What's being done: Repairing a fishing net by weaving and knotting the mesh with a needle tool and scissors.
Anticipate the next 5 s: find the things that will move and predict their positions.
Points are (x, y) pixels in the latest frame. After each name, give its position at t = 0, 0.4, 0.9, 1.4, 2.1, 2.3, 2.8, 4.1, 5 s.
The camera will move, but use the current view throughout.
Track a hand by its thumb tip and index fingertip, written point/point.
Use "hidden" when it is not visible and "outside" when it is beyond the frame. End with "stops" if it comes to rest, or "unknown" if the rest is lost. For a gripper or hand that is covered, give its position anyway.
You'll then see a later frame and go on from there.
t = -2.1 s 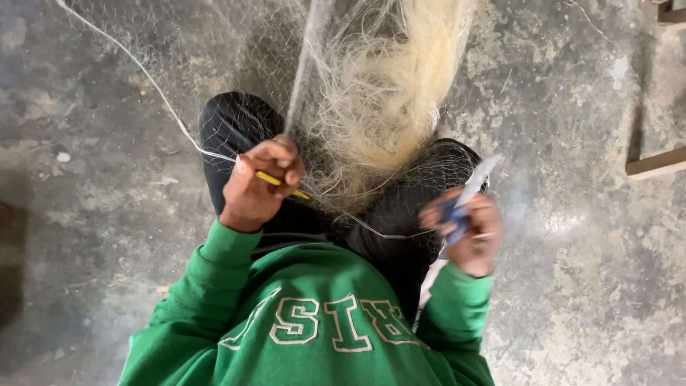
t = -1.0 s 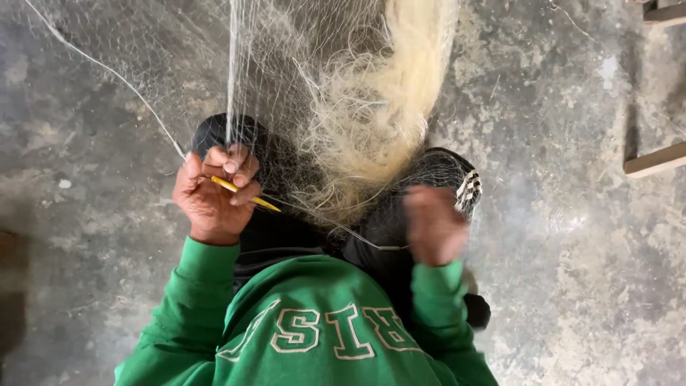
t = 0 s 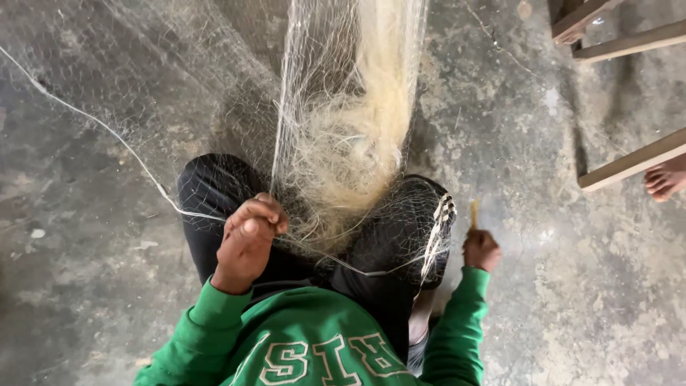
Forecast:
pale nylon fishing net: (343, 145) (350, 146) (352, 132) (363, 144) (376, 136) (376, 131) (364, 140) (362, 142) (358, 142)
left hand: (252, 224)/(273, 221) (290, 237)/(300, 232) (290, 241)/(301, 241) (269, 218)/(274, 219) (283, 234)/(285, 235) (282, 234)/(285, 226) (262, 218)/(275, 230) (214, 206)/(216, 198) (274, 219)/(284, 209)
right hand: (476, 230)/(470, 235) (475, 177)/(474, 174) (351, 159)/(351, 163) (430, 170)/(424, 182) (411, 173)/(397, 163) (377, 177)/(367, 160) (391, 173)/(383, 176) (394, 171)/(385, 173) (374, 196)/(358, 181)

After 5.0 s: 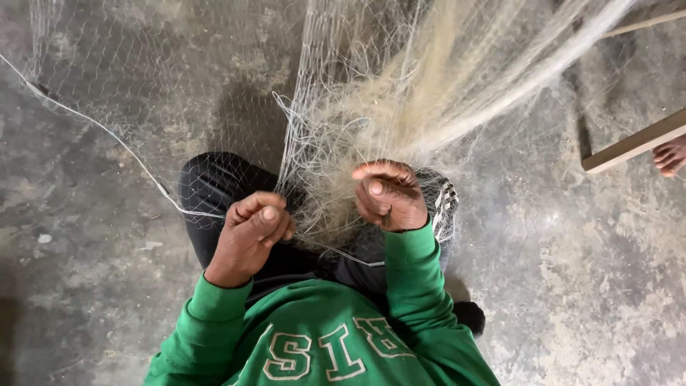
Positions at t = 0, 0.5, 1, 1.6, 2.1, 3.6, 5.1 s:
pale nylon fishing net: (354, 134) (363, 126) (357, 124) (361, 124) (356, 133) (356, 131) (353, 113)
left hand: (273, 215)/(282, 206) (245, 208)/(256, 205) (243, 208)/(255, 208) (243, 211)/(253, 212) (214, 181)/(226, 186) (218, 175)/(231, 179) (145, 168)/(163, 169)
right hand: (372, 188)/(355, 173) (391, 197)/(379, 190) (394, 196)/(382, 194) (391, 195)/(380, 192) (383, 192)/(370, 185) (371, 190)/(355, 184) (393, 171)/(391, 170)

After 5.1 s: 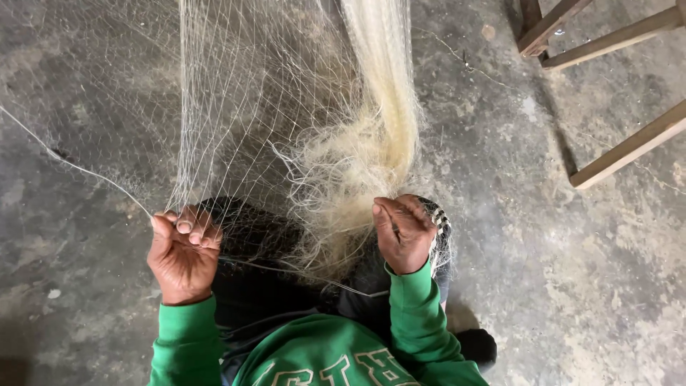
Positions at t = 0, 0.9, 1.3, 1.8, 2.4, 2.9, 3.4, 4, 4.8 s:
pale nylon fishing net: (338, 155) (347, 158) (373, 151) (360, 167) (357, 158) (347, 164) (357, 145) (353, 159) (345, 165)
left hand: (155, 218)/(171, 218) (348, 227)/(366, 225) (325, 167)/(350, 165) (365, 99)/(345, 67) (444, 230)/(451, 201) (465, 258)/(483, 241) (455, 174)/(449, 157) (370, 275)/(368, 241) (383, 301)/(374, 301)
right hand: (378, 204)/(376, 203) (445, 223)/(433, 222) (433, 242)/(414, 245) (525, 297)/(512, 302) (553, 205)/(547, 186) (534, 188)/(523, 195) (663, 267)/(651, 257) (521, 161)/(524, 162) (366, 186)/(375, 161)

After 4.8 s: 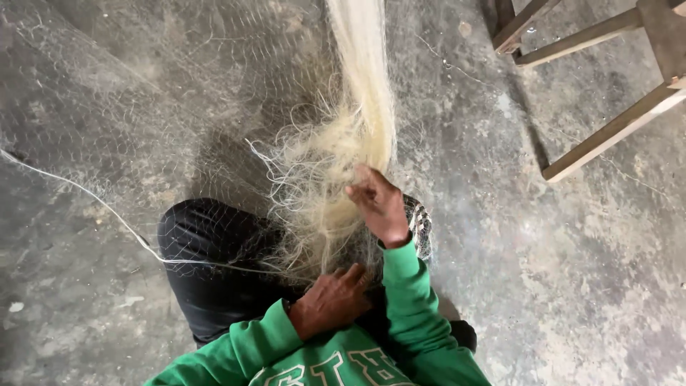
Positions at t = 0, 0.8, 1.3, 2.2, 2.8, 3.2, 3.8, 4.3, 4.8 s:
pale nylon fishing net: (327, 166) (341, 166) (317, 169) (286, 174) (270, 166) (273, 166) (302, 181) (292, 178) (283, 181)
left hand: (367, 302)/(358, 303) (298, 152)/(300, 138) (196, 203)/(207, 198) (196, 233)/(187, 230) (230, 237)/(217, 229) (218, 236)/(204, 233) (208, 229)/(202, 225) (136, 246)/(105, 252) (217, 214)/(209, 207)
right hand: (349, 188)/(357, 162) (373, 221)/(363, 222) (385, 209)/(377, 207) (399, 248)/(435, 210) (281, 198)/(269, 183) (279, 210)/(291, 216) (310, 243)/(300, 240) (275, 257)/(263, 240) (259, 264)/(244, 246)

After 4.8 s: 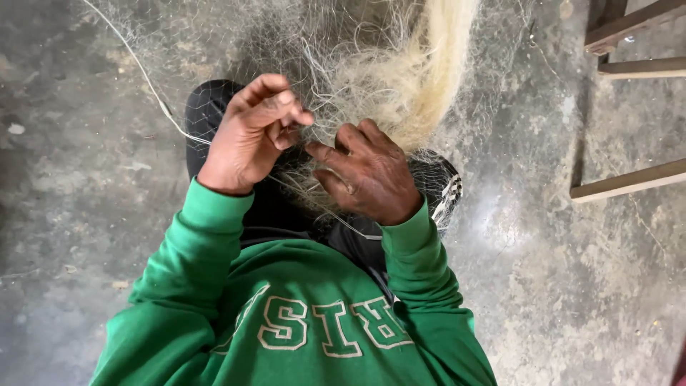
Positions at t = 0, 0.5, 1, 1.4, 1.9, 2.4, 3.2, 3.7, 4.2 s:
pale nylon fishing net: (375, 86) (371, 91) (375, 89) (373, 88) (385, 86) (400, 90) (410, 94) (409, 130) (423, 126)
left hand: (292, 95)/(284, 85) (261, 106)/(253, 93) (254, 113)/(249, 96) (271, 123)/(258, 110) (282, 137)/(261, 127) (317, 156)/(304, 149) (345, 165)/(325, 156) (346, 154)/(314, 148) (361, 158)/(329, 157)
right hand: (314, 168)/(308, 143) (327, 161)/(322, 139) (313, 167)/(303, 140) (310, 166)/(302, 145) (340, 170)/(333, 149) (329, 162)/(333, 155) (361, 153)/(361, 162) (472, 232)/(471, 228) (431, 232)/(435, 227)

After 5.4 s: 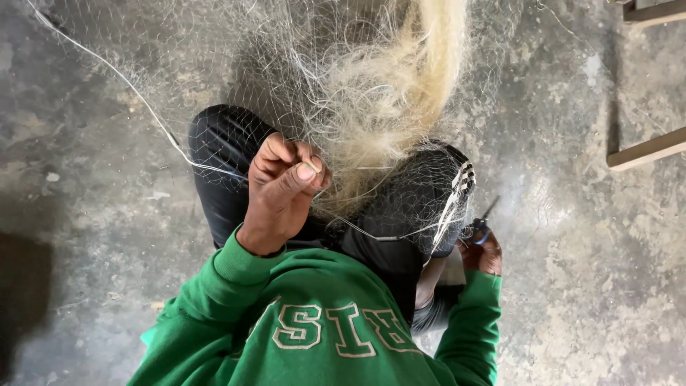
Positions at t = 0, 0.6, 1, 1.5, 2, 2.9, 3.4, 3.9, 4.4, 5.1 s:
blue-handled scissors: (481, 224) (441, 234) (365, 186) (361, 185) (418, 170) (432, 155) (426, 169) (378, 165) (417, 173) (379, 166)
pale nylon fishing net: (364, 102) (372, 100) (359, 98) (363, 97) (366, 102) (357, 105) (344, 108) (337, 100) (344, 106) (350, 104)
left hand: (312, 172)/(288, 161) (326, 172)/(296, 169) (325, 177)/(295, 172) (331, 179)/(302, 172) (301, 176)/(284, 171) (284, 164)/(261, 172) (237, 172)/(224, 178) (228, 183)/(214, 184) (252, 207)/(229, 218) (268, 165)/(234, 153)
right hand: (477, 231)/(475, 222) (425, 241)/(437, 225) (371, 193)/(372, 171) (365, 187)/(368, 168) (396, 205)/(393, 168) (441, 201)/(402, 156) (437, 207)/(400, 170) (399, 202)/(353, 170) (407, 216)/(402, 164) (375, 210)/(356, 162)

